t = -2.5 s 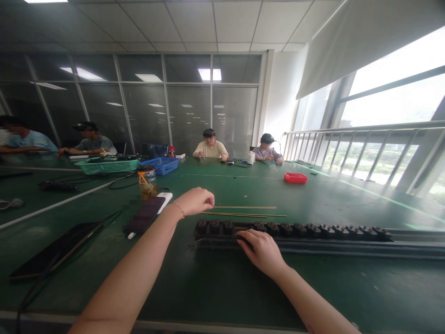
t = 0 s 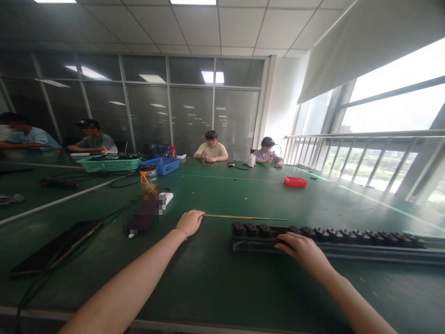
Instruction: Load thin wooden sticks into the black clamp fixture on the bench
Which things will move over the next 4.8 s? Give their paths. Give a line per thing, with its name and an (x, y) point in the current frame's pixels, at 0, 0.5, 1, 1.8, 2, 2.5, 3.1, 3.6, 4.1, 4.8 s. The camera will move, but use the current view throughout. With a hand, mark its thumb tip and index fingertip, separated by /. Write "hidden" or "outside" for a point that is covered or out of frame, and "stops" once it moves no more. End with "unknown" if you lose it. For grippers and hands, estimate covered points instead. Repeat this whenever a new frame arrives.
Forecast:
black clamp fixture: (327, 241) (376, 245) (371, 248) stops
bunch of thin wooden sticks: (243, 217) (243, 217) (243, 217) (239, 220) (243, 218) (337, 209) (364, 233) (365, 233) (252, 224) (252, 224)
left hand: (202, 216)/(206, 214) (202, 216)/(206, 213) (202, 216)/(206, 214) (190, 212)/(194, 210) (191, 211)/(194, 209) (198, 212)/(198, 206) (200, 213)/(200, 207) (200, 214)/(201, 209) (200, 215)/(202, 211) (203, 215)/(204, 212)
right hand: (278, 244)/(276, 240) (351, 252)/(347, 245) (341, 223)/(339, 227) (221, 226)/(221, 218) (232, 222)/(232, 215) (350, 216)/(327, 205) (373, 242)/(349, 227) (377, 246)/(349, 227) (366, 246)/(360, 225) (334, 248)/(339, 251)

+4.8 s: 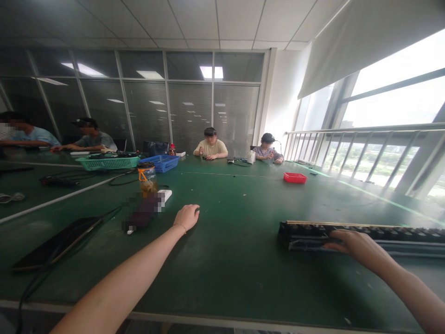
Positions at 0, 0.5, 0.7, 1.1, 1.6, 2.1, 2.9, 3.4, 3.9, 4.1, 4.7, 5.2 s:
black clamp fixture: (363, 239) (304, 235) (293, 235) stops
thin wooden stick: hidden hidden hidden hidden hidden (249, 218) (250, 217) (246, 195) (244, 210) (245, 211) stops
left hand: (198, 211)/(200, 208) (199, 211)/(200, 209) (197, 211)/(200, 208) (211, 208)/(210, 208) (210, 220)/(211, 219) (212, 217)/(211, 216) (213, 216)/(212, 216) (208, 195)/(210, 197) (204, 208)/(207, 210) (204, 209)/(208, 209) (215, 217)/(212, 218) (216, 207)/(213, 207)
right hand: (327, 241)/(332, 245) (246, 241)/(252, 237) (234, 242)/(242, 237) stops

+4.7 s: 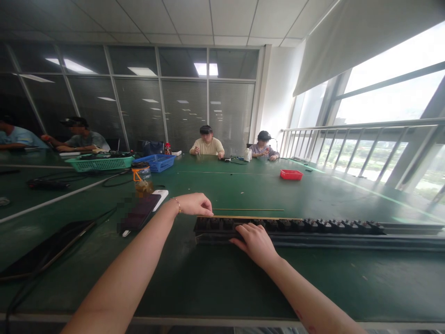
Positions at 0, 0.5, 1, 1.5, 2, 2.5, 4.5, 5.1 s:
bunch of thin wooden sticks: (247, 217) (247, 217) (247, 217) (247, 217) (247, 217) (247, 217) (247, 217) (230, 212)
thin wooden stick: (254, 217) (256, 211) (235, 212) (234, 210) (234, 210) hidden hidden hidden
short thin wooden stick: hidden (240, 218) (240, 218) (240, 218) (246, 218) (228, 211) hidden hidden
left hand: (213, 217)/(209, 218) (213, 206)/(211, 207) (204, 210)/(203, 213) (208, 199)/(208, 201) (212, 215)/(212, 217) (201, 211)/(202, 213) (198, 210)/(197, 211) (196, 209)/(194, 215)

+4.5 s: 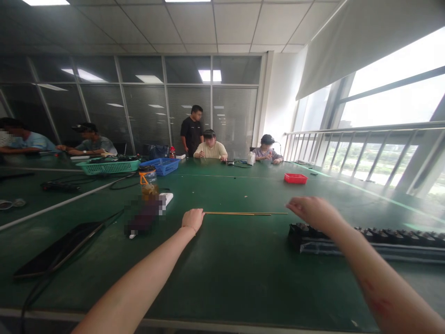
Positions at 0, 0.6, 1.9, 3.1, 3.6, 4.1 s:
bunch of thin wooden sticks: (242, 213) (241, 215) hidden (350, 229) (378, 234) (378, 234)

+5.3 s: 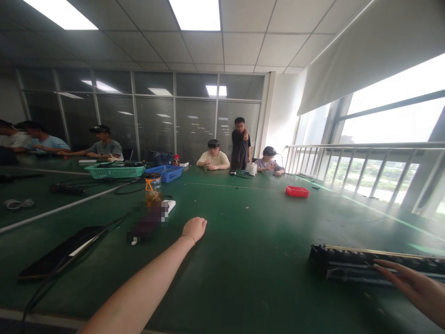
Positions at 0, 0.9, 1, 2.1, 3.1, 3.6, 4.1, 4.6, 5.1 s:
black clamp fixture: hidden (381, 268) (382, 268) (358, 262) (299, 253) stops
left hand: (206, 221)/(205, 228) (206, 221)/(206, 229) (206, 221)/(206, 228) (208, 222)/(208, 228) (207, 222)/(205, 231) (207, 223)/(206, 231) (208, 216)/(207, 220) (220, 227)/(220, 226) (216, 231)/(218, 229)

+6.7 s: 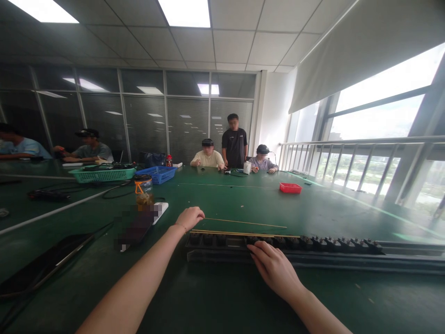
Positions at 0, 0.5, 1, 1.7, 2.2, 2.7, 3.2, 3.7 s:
short thin wooden stick: hidden hidden hidden (233, 234) (233, 234) (240, 235) (237, 213) (237, 230)
thin wooden stick: hidden hidden (250, 234) (240, 224) (236, 227) stops
left hand: (202, 218)/(204, 220) (201, 223)/(205, 223) (206, 232)/(207, 232) (204, 221)/(205, 222) (203, 224)/(203, 226) (205, 237)/(206, 234) (208, 217)/(208, 218) (205, 229)/(204, 229)

